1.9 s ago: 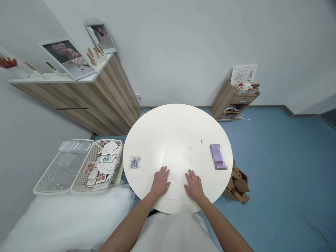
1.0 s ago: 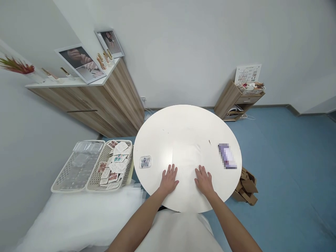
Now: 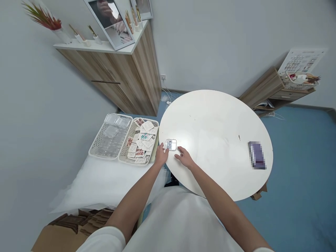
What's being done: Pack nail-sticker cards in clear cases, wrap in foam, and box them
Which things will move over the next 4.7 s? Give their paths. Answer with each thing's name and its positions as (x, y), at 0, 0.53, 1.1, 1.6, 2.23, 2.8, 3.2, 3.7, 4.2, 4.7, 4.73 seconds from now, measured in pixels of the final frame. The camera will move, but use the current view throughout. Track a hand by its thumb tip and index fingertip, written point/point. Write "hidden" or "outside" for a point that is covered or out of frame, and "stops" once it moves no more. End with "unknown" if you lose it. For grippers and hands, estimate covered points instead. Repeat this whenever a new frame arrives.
clear case with nail-sticker card: (171, 145) (177, 146) (209, 162) (214, 165) stops
left hand: (168, 149)/(163, 143) (174, 151)/(172, 145) (203, 166)/(203, 159) (209, 170)/(208, 163) (208, 172)/(209, 165) (205, 184)/(205, 174) (204, 184)/(204, 176) (201, 177)/(203, 179) (206, 182)/(204, 176) (201, 170)/(201, 170) (201, 169)/(200, 170)
right hand: (176, 155)/(177, 147) (179, 158)/(181, 149) (214, 174)/(212, 166) (220, 178)/(217, 169) (220, 178)/(216, 169) (216, 189)/(215, 181) (217, 181)/(215, 181) (214, 183)/(215, 181) (222, 180)/(217, 180) (228, 177)/(225, 178) (228, 176)/(225, 177)

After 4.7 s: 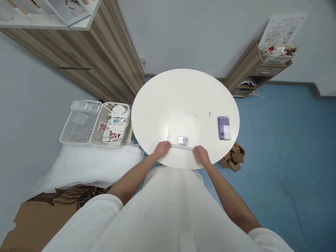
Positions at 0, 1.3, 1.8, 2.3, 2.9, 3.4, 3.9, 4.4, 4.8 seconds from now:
clear case with nail-sticker card: (183, 141) (183, 142) (181, 150) (182, 148) (181, 144) (182, 144) stops
left hand: (170, 145)/(171, 147) (178, 150)/(180, 145) (179, 156)/(180, 150) (181, 150)/(180, 149) (175, 140)/(173, 143) (171, 140)/(169, 139) (174, 142)/(175, 136) (178, 149)/(182, 143) (178, 150)/(182, 143)
right hand: (195, 149)/(193, 150) (185, 151)/(186, 147) (184, 157)/(185, 153) (185, 151)/(187, 150) (187, 141)/(187, 142) (190, 140)/(187, 140) (198, 146)/(200, 140) (193, 148)/(200, 144) (192, 145)/(195, 144)

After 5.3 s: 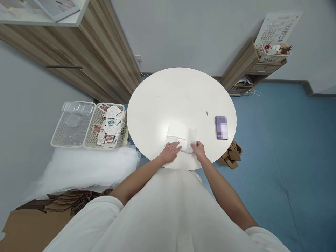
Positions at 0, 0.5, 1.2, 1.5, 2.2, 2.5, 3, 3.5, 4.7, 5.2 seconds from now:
white foam wrapping sheet: (182, 140) (181, 137) (178, 138) (175, 139) (179, 138) (178, 137) (178, 138) stops
left hand: (177, 155)/(183, 148) (181, 156)/(187, 146) (174, 153)/(171, 143) (170, 148)/(160, 144) (175, 145)/(174, 147) (177, 147)/(178, 148) (176, 149)/(177, 141) (177, 149)/(178, 141) (174, 145)/(175, 141) (175, 146)/(173, 139)
right hand: (192, 144)/(193, 144) (189, 145)/(188, 142) (186, 149)/(185, 141) (182, 150)/(181, 141) (179, 150)/(179, 142) (179, 146)/(178, 142) (181, 146)/(181, 141) (180, 154)/(177, 145) (183, 148)/(181, 141) (182, 149)/(181, 141)

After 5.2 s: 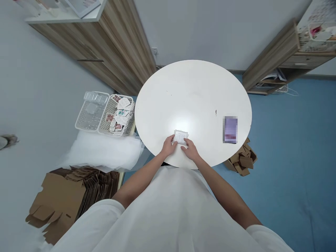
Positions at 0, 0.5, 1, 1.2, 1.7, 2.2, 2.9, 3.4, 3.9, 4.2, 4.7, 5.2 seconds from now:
white foam wrapping sheet: (181, 137) (161, 127) (144, 115) stops
brown cardboard mailer box: (58, 202) (58, 202) (58, 202) (58, 202) (58, 202) (58, 202) (58, 202) (58, 202) (63, 202) (51, 207) (45, 208) (42, 199)
left hand: (176, 142)/(175, 136) (159, 133)/(156, 126) (141, 125)/(140, 116) (142, 124)/(140, 116) (143, 124)/(140, 116) (144, 134)/(141, 126) (113, 165)/(113, 158) (76, 207)/(74, 205) (79, 213)/(74, 206) (72, 214)/(82, 211) (53, 229)/(62, 217) (38, 227)/(21, 231)
right hand: (182, 147)/(184, 138) (162, 136)/(165, 129) (143, 123)/(148, 116) (144, 123)/(148, 116) (143, 125)/(148, 116) (153, 137)/(156, 129) (131, 155)/(133, 151) (75, 198)/(68, 193) (70, 179)/(75, 178) (55, 200)/(57, 187) (49, 192)/(49, 184) (34, 200)/(28, 189)

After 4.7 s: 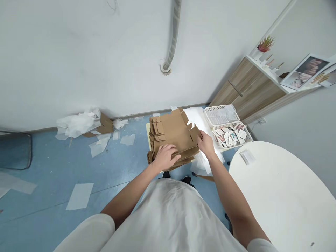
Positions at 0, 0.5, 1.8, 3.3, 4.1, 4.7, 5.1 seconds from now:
brown cardboard mailer box: (174, 133) (184, 130) (239, 150) (272, 213) (265, 209) (265, 207) (264, 206)
left hand: (178, 154)/(178, 150) (168, 139)/(157, 128) (221, 148)/(215, 141) (259, 202)/(260, 188) (248, 210)/(253, 211) (248, 207)/(267, 203) (248, 207)/(267, 204)
right hand: (198, 136)/(196, 130) (212, 141)/(212, 131) (283, 184)/(284, 173) outside (289, 227)/(283, 221) (291, 233)/(282, 225) (260, 227)/(277, 216)

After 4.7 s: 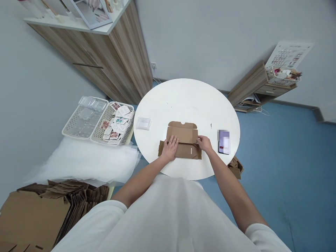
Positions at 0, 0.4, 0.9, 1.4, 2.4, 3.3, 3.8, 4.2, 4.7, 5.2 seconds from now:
brown cardboard mailer box: (182, 141) (180, 142) (180, 140) (180, 140) (178, 143) (183, 142) (185, 141) (185, 141) (187, 141) (190, 136)
left hand: (174, 157)/(179, 139) (174, 157)/(180, 140) (160, 157)/(156, 143) (165, 151)/(164, 150) (165, 151)/(165, 151) (176, 160)/(174, 140) (179, 160)/(176, 139) (180, 160)/(176, 140) (177, 156)/(174, 147) (178, 152)/(179, 143)
right hand: (199, 139)/(195, 139) (186, 159)/(187, 140) (186, 158)/(186, 141) (186, 159)/(186, 141) (182, 165)/(183, 144) (197, 154)/(204, 147) (196, 156)/(200, 145) (195, 153)/(198, 148) (194, 154)/(198, 151) (193, 155)/(200, 145)

